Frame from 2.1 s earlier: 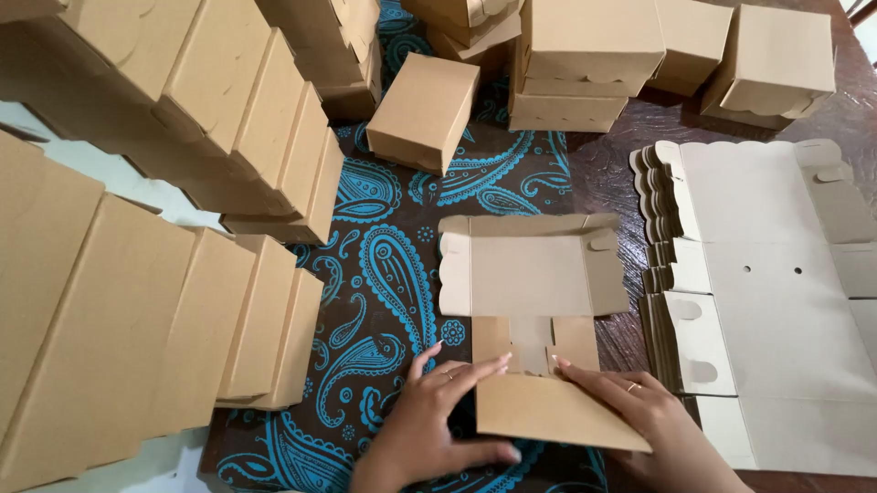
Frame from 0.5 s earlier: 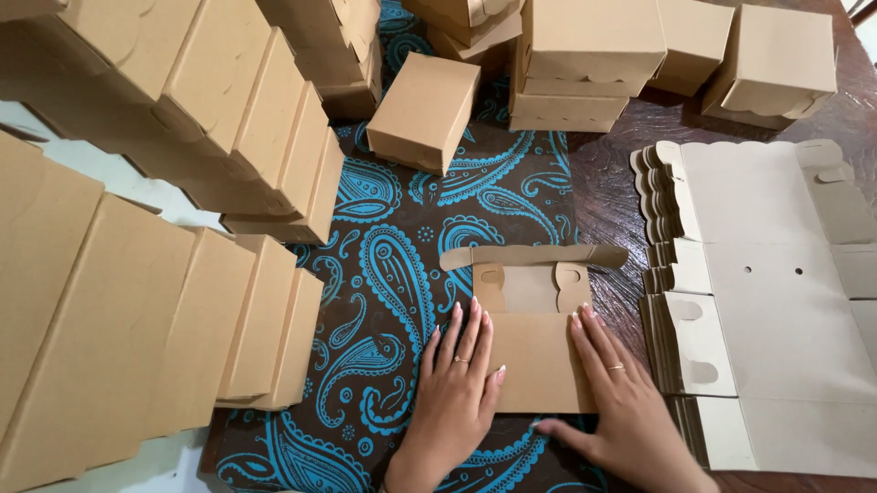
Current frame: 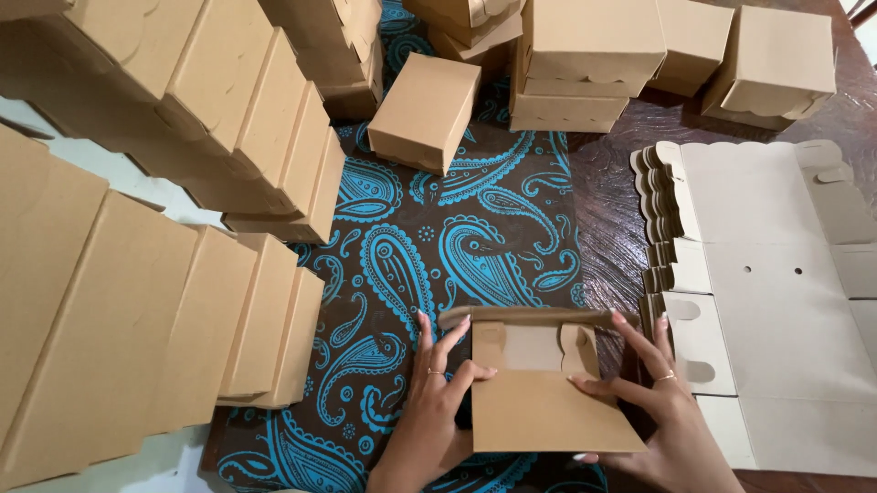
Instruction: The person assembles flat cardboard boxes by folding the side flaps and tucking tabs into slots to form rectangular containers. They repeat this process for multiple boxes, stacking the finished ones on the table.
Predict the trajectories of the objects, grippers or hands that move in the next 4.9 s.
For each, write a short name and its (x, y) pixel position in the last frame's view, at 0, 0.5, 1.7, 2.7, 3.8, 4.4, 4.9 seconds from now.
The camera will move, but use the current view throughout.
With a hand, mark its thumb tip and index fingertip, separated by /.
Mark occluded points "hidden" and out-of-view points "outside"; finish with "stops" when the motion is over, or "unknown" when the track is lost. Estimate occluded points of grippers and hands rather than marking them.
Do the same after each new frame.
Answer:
brown cardboard box with scalloped lid: (541, 383) (541, 377) (529, 305) (554, 320) (557, 318) stops
left hand: (478, 405)/(486, 380) (473, 373)/(483, 386) (521, 387)/(500, 305) (592, 263)/(541, 115) (597, 180)/(584, 186) (600, 198)/(610, 164) (602, 200)/(616, 162)
right hand: (578, 458)/(573, 384) (593, 446)/(571, 401) (576, 389)/(562, 317) (599, 262)/(638, 173) (619, 233)/(622, 157) (639, 187)/(649, 207) (641, 185)/(654, 200)

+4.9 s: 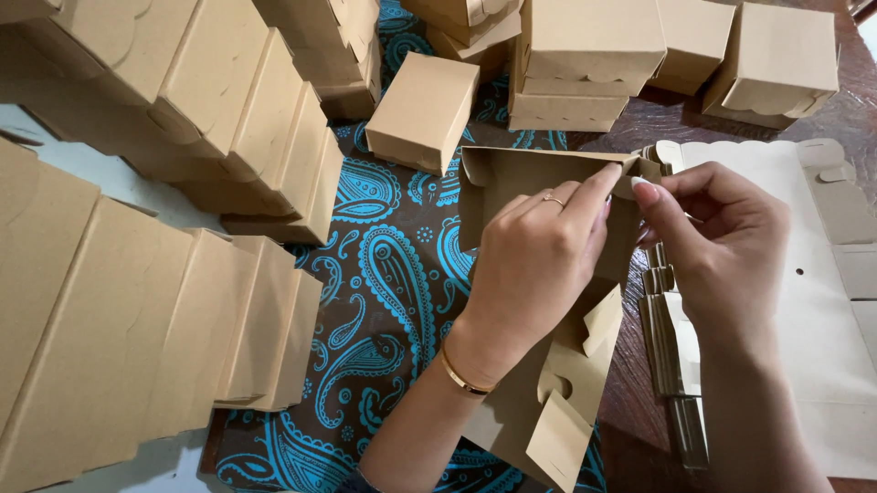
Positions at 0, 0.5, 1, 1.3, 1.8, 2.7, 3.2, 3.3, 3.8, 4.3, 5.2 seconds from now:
brown cardboard box with scalloped lid: (555, 315) (555, 312) (556, 304) (603, 267) (606, 281) (613, 300) (610, 301) (609, 301) (600, 294) (578, 225) (575, 286)
left hand: (601, 202)/(615, 163) (595, 201)/(616, 165) (597, 209)/(607, 148) (543, 205)/(508, 122) (608, 208)/(546, 127) (618, 190)/(600, 194) (617, 184)/(613, 188) (613, 182)/(614, 184) (626, 195)/(588, 139) (479, 128)/(476, 103) (533, 159)/(529, 151)
right hand: (641, 186)/(654, 202) (636, 195)/(669, 147) (639, 189)/(653, 149) (729, 150)/(691, 120) (671, 176)/(663, 185) (633, 202)/(641, 182) (636, 199)/(657, 173) (634, 194)/(659, 171) (619, 226)/(616, 174) (653, 205)/(761, 90) (571, 302)/(574, 206)

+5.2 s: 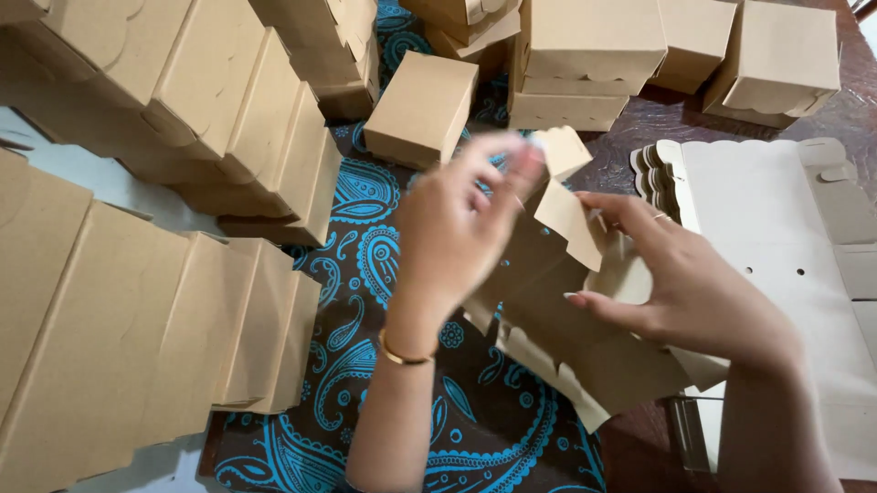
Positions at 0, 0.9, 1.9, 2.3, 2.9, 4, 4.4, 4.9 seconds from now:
brown cardboard box with scalloped lid: (575, 288) (576, 267) (547, 178) (583, 178) (578, 178) (564, 213) (626, 206) (633, 206)
left hand: (532, 161)/(528, 152) (579, 220)/(547, 171) (550, 175)/(563, 137) (609, 218)/(631, 160) (610, 216)/(636, 159) (631, 237)/(660, 153) (541, 155)/(503, 91) (571, 188)/(559, 180)
right hand: (571, 304)/(574, 207) (592, 297)/(583, 192) (637, 229)/(651, 240) (654, 198)/(670, 231) (657, 200)/(680, 233) (637, 205)/(623, 211) (725, 179)/(722, 181) (719, 158)/(746, 132)

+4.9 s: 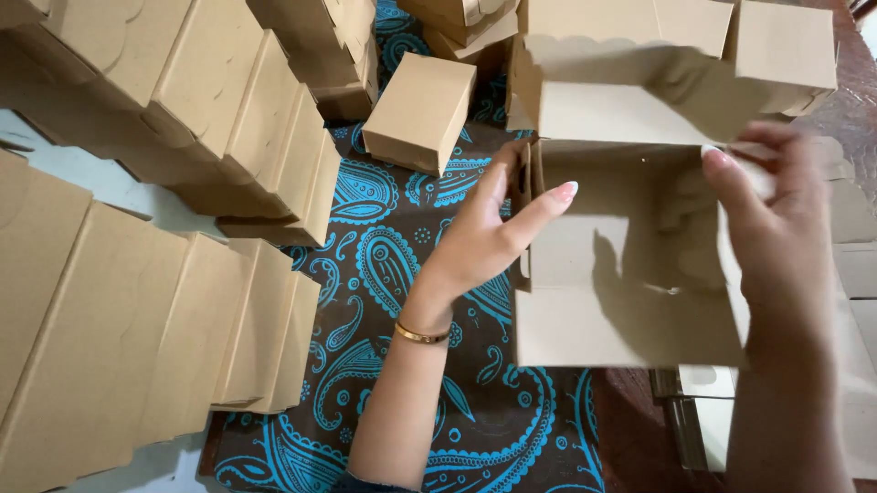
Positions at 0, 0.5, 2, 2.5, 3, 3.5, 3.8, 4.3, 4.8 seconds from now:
brown cardboard box with scalloped lid: (630, 205) (630, 212) (630, 171) (627, 170) (635, 164) (637, 178) (630, 170) (631, 205) (595, 226)
left hand: (567, 189)/(556, 180) (644, 259)/(600, 169) (605, 193)/(588, 195) (600, 198)/(581, 196) (611, 193)/(599, 188) (625, 211)/(639, 146) (540, 214)/(590, 151) (581, 258)/(586, 170) (515, 144)/(467, 151)
right hand: (715, 157)/(742, 131) (630, 198)/(629, 207) (614, 200)/(621, 182) (614, 201)/(620, 182) (630, 203)/(625, 169) (664, 206)/(630, 222) (744, 154)/(662, 205) (610, 202)/(588, 172) (696, 173)/(676, 147)

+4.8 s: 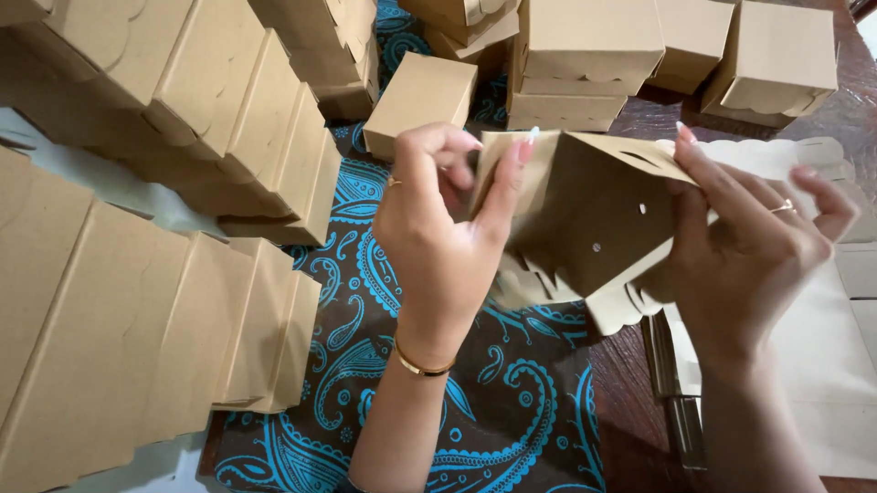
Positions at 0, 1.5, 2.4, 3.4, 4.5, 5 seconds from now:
brown cardboard box with scalloped lid: (596, 226) (569, 294) (563, 294) (618, 273) (661, 254) (634, 247)
left hand: (517, 143)/(469, 150) (604, 214)/(608, 187) (600, 207)/(614, 171) (571, 222)/(536, 115) (620, 304)/(663, 168) (628, 223)/(623, 170)
right hand: (697, 173)/(677, 147) (636, 199)/(647, 224) (647, 203)/(675, 162) (745, 165)/(728, 141) (824, 152)/(805, 146) (716, 176)/(721, 181)

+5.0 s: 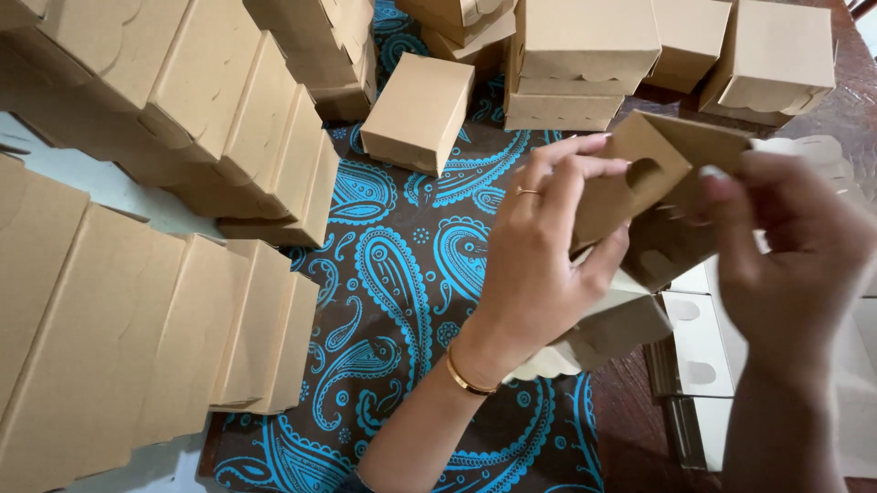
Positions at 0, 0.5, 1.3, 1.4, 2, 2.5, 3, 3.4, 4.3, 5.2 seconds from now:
brown cardboard box with scalloped lid: (630, 246) (610, 253) (605, 253) (605, 253) (601, 253) (513, 226) (580, 226) (614, 184) (592, 201) (556, 227)
left hand: (623, 222)/(618, 170) (621, 195)/(600, 187) (626, 195)/(605, 194) (629, 197)/(606, 184) (643, 232)/(550, 87) (402, 157)/(419, 135) (446, 139)/(494, 98) (477, 150)/(499, 114) (477, 197)/(512, 131) (479, 219)/(492, 154)
right hand: (713, 175)/(717, 180) (645, 204)/(654, 204) (637, 209)/(651, 185) (632, 205)/(653, 187) (623, 240)/(607, 174) (669, 217)/(683, 140) (659, 286)/(654, 201) (681, 253)/(711, 201) (653, 214)/(666, 150) (687, 230)/(681, 185)

